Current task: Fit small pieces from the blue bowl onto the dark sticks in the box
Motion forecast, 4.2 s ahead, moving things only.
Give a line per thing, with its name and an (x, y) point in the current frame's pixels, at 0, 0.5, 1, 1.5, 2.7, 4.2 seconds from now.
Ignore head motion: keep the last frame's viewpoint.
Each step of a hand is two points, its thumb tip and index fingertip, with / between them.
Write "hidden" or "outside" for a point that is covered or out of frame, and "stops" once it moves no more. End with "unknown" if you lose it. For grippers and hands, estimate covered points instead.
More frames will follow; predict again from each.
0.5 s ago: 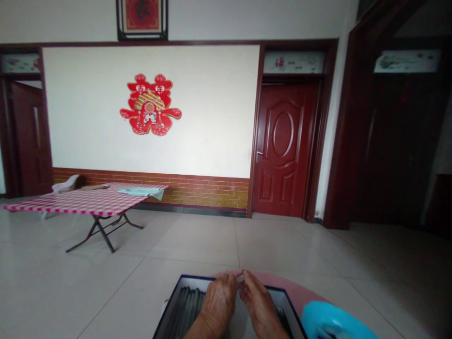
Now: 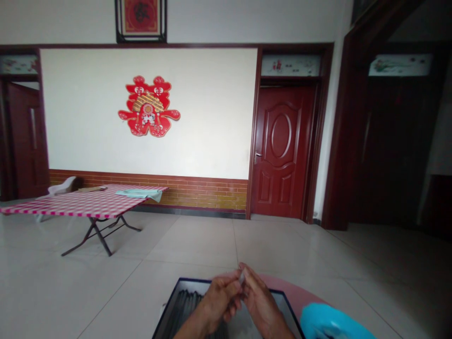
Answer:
small whitish pen cap: (242, 276) (241, 280) (242, 279) (243, 278) (239, 285) (241, 281)
left hand: (242, 279)/(246, 292) (240, 287)/(242, 286) (243, 289)/(243, 290) (244, 281)/(247, 289) (237, 293)/(241, 288) (244, 287)/(244, 297)
right hand: (247, 271)/(239, 266) (247, 276)/(243, 273) (246, 274)/(240, 275) (248, 271)/(238, 270) (243, 279)/(240, 277) (246, 272)/(236, 275)

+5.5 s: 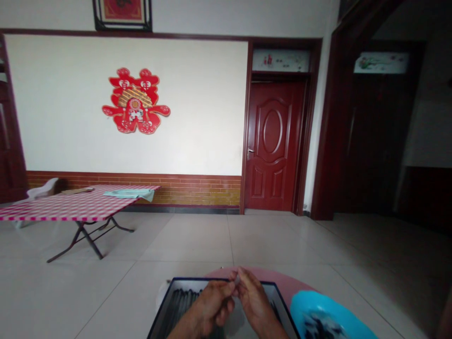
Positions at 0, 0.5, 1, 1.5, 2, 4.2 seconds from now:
translucent pen barrel: (234, 288) (232, 283) (234, 290) (233, 283) (234, 289) (211, 309)
small whitish pen cap: (237, 280) (235, 277) (253, 270) (270, 264) hidden hidden
left hand: (236, 280)/(238, 296) (234, 287)/(236, 280) (233, 286)/(236, 304) (240, 277)/(235, 276) (240, 284)/(239, 290) (214, 334)/(216, 315)
right hand: (240, 270)/(237, 273) (239, 272)/(234, 273) (251, 259)/(246, 260) (266, 267)/(264, 263) unknown

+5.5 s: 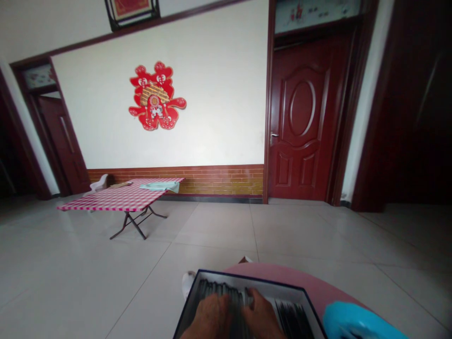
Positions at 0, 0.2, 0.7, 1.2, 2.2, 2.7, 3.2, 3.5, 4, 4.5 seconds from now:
translucent pen barrel: hidden hidden (238, 281) (233, 289) (232, 290) (233, 291) (233, 289) stops
left hand: (227, 316)/(231, 306) (244, 312)/(244, 295) (236, 292)/(245, 283) (249, 294)/(253, 290) (246, 293)/(250, 287) (245, 292)/(251, 281) (246, 289)/(252, 282) (246, 290)/(250, 288) stops
right hand: (250, 308)/(244, 291) (252, 299)/(246, 282) (256, 276)/(250, 288) (257, 278)/(250, 292) (254, 282)/(251, 292) (255, 281)/(249, 283) unknown

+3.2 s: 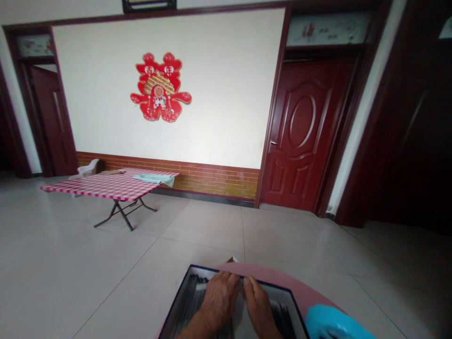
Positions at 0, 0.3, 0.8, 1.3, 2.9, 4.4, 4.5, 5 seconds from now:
left hand: (236, 285)/(242, 279) (236, 286)/(240, 285) (235, 286)/(239, 286) (235, 286)/(240, 285) (233, 289)/(234, 293) (234, 290)/(240, 289) stops

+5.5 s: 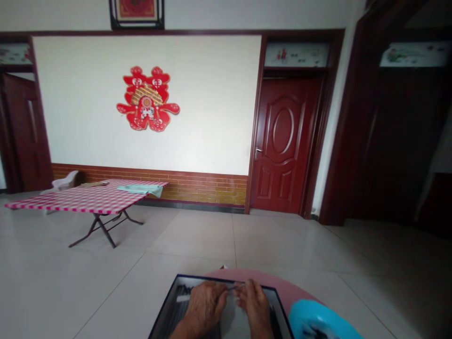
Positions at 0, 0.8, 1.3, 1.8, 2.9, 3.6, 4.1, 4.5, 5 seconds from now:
translucent pen barrel: (206, 293) (204, 291) (201, 290) (203, 288) (225, 295) (225, 282) (227, 286) (229, 286) (230, 287)
left hand: (223, 291)/(227, 296) (221, 290)/(223, 293) (221, 286)/(223, 287) (217, 292)/(226, 281) (229, 292)/(224, 302) (222, 285)/(223, 286) (224, 290)/(228, 290) (222, 294)/(232, 283) (229, 291)/(231, 295)
right hand: (249, 278)/(242, 283) (241, 291)/(236, 297) (268, 322)/(259, 314) unknown

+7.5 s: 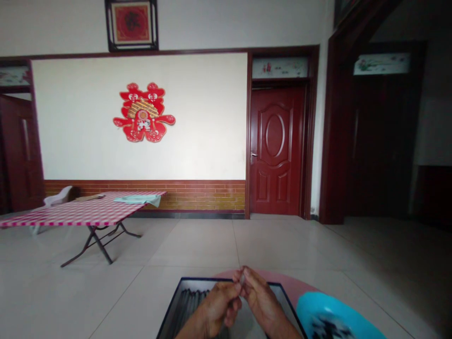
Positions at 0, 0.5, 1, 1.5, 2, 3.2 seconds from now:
left hand: (241, 282)/(244, 297) (232, 294)/(238, 285) (239, 280)/(245, 293) (241, 283)/(244, 296) (238, 290)/(241, 293) (246, 277)/(250, 288)

